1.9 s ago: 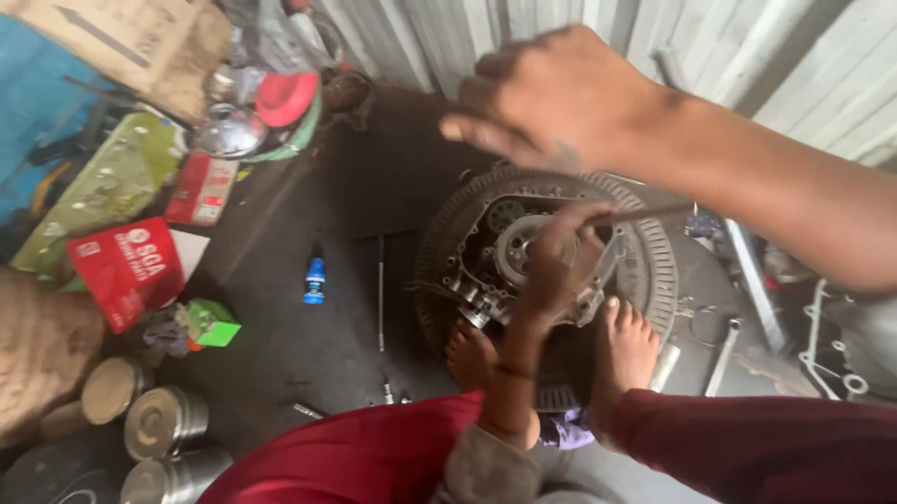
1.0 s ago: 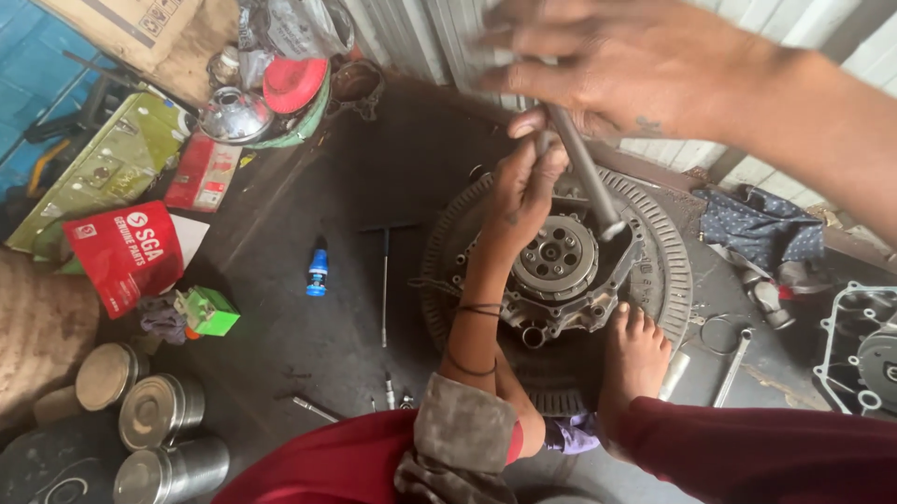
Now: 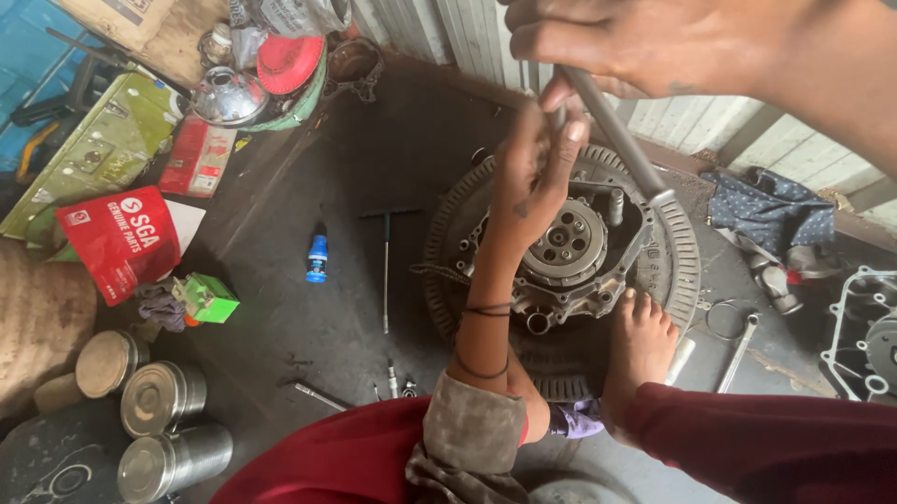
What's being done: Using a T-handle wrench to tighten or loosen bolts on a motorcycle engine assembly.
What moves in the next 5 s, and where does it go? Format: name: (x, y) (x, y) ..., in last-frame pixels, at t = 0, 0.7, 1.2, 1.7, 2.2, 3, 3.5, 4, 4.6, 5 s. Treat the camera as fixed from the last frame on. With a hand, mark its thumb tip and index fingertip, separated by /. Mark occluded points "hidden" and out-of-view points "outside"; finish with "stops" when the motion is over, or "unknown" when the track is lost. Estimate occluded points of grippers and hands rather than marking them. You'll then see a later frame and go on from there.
large steel T-handle wrench: (586, 95) (574, 141) (633, 99) (624, 77) (621, 83) (591, 168) (608, 207) (656, 141) (681, 195) (619, 184)
left hand: (576, 128)/(580, 101) outside outside (631, 118)/(550, 55) outside (551, 114)/(553, 114) (591, 160)/(534, 84) (525, 70)/(586, 55) (582, 94)/(616, 88) (509, 194)/(364, 24)
right hand: (581, 55)/(551, 36) (538, 104)/(534, 23) (651, 108)/(562, 29) (642, 52)/(688, 3) (661, 65)/(693, 43) (557, 170)/(547, 125) (564, 169)/(574, 151) (574, 164)/(608, 139) (689, 195)/(643, 170) (579, 197)/(629, 156)

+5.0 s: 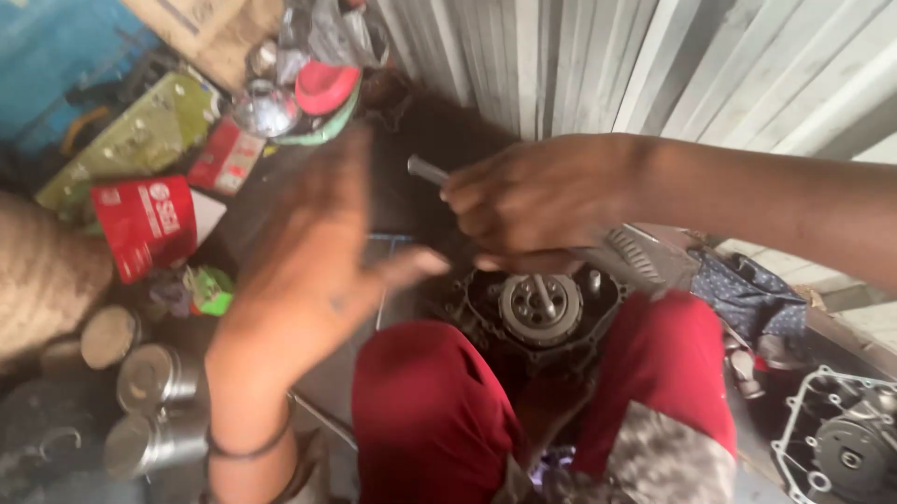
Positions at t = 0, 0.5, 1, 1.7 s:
large steel T-handle wrench: (533, 259) (509, 202) (510, 187) (511, 228)
left hand: (434, 261)/(346, 126) (469, 121)/(451, 98) (438, 5)/(446, 52) (460, 159)/(432, 133)
right hand: (500, 265)/(544, 238) (517, 170)/(525, 147) (480, 162)/(529, 191) (479, 216)/(516, 213)

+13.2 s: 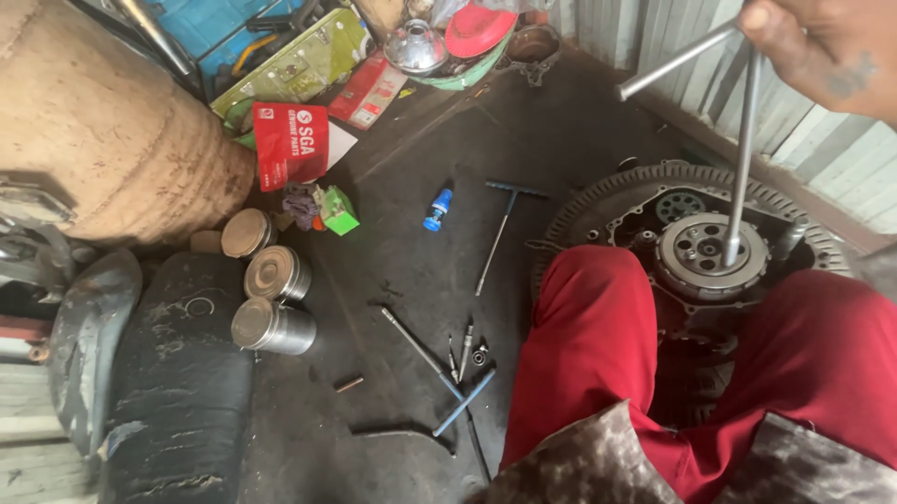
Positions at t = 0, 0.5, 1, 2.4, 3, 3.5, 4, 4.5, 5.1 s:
large steel T-handle wrench: (750, 105) (761, 104) (707, 143) (679, 106) (642, 124) (664, 80) (671, 116) (689, 109) (704, 112)
right hand: (734, 20)/(744, 24) (748, 54)/(779, 42) (692, 126)/(707, 89) (685, 21)/(642, 87) (625, 60)/(660, 69) (624, 87)/(691, 63) (654, 116)/(653, 87) (663, 82)/(672, 63) (725, 113)/(757, 105)

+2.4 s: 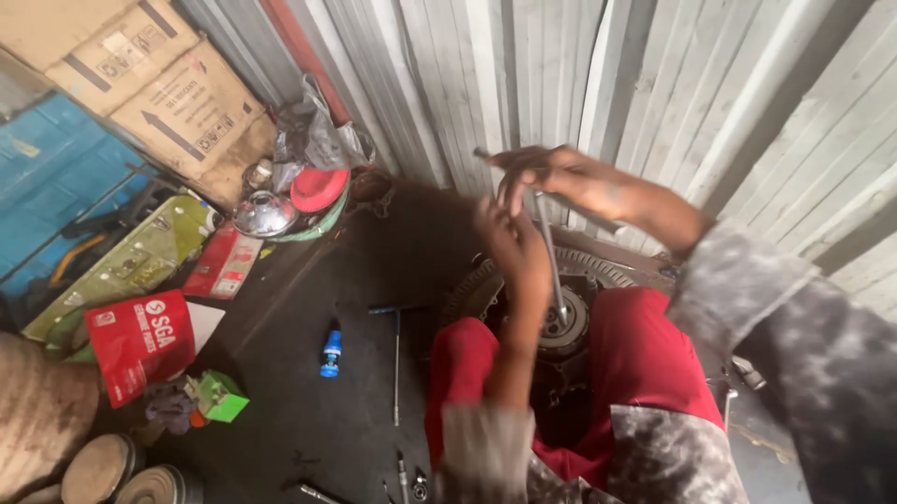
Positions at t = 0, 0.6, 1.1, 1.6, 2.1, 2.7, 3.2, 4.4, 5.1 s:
large steel T-handle wrench: (542, 217) (525, 239) (522, 200) (536, 222) (549, 217) (558, 216) (589, 218) (559, 199) (561, 231)
left hand: (526, 209)/(490, 197) (512, 221)/(511, 188) (486, 127)/(486, 124) (474, 161)/(486, 150) (547, 176)/(519, 145) (523, 152)/(526, 144) (579, 132)/(584, 133) (508, 138)/(514, 118) (510, 151)/(529, 124)
right hand: (531, 170)/(513, 211) (491, 193)/(515, 192) (500, 215)/(538, 187) (528, 228)/(518, 207) (518, 198)/(518, 183) (577, 217)/(595, 208) (691, 195)/(675, 178) (544, 185)/(543, 142) (551, 238)/(553, 211)

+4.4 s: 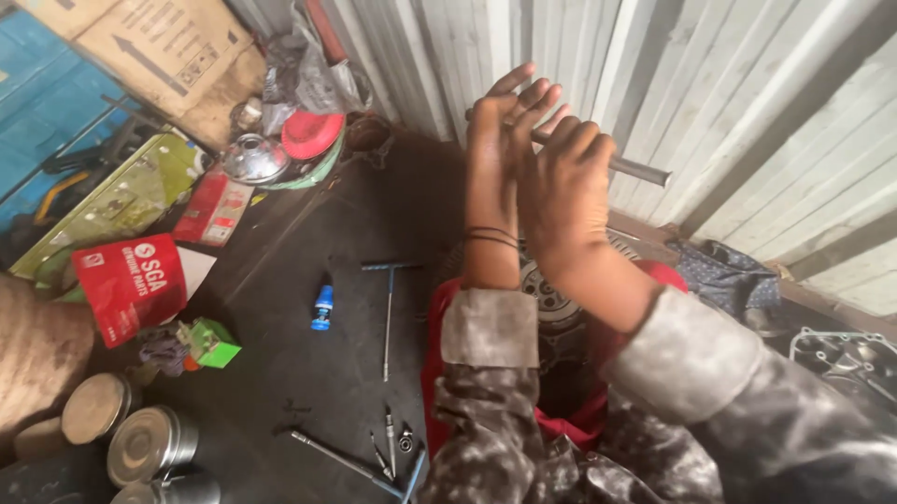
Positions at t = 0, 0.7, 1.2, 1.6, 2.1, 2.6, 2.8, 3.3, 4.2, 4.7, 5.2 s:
large steel T-handle wrench: (561, 175) (559, 214) (550, 218) (550, 178) (568, 218) (589, 206) (573, 205) (570, 211) (568, 169) (540, 190) (569, 166)
left hand: (507, 97)/(516, 74) (509, 117)/(533, 82) (536, 102)/(592, 66) (501, 168)/(501, 131) (516, 180)/(543, 159) (592, 139)/(606, 138) (540, 130)/(587, 142) (627, 237)/(522, 179) (556, 135)/(569, 108) (531, 166)/(529, 147) (497, 80)/(531, 86)
right hand: (545, 160)/(548, 109) (548, 224)/(553, 192) (543, 194)/(553, 177) (525, 153)/(542, 144) (595, 178)/(631, 157) (584, 258)/(646, 221) (568, 271)/(594, 197) (510, 203)/(540, 185) (481, 237)/(513, 218) (522, 182)/(525, 153) (508, 147)/(529, 111)

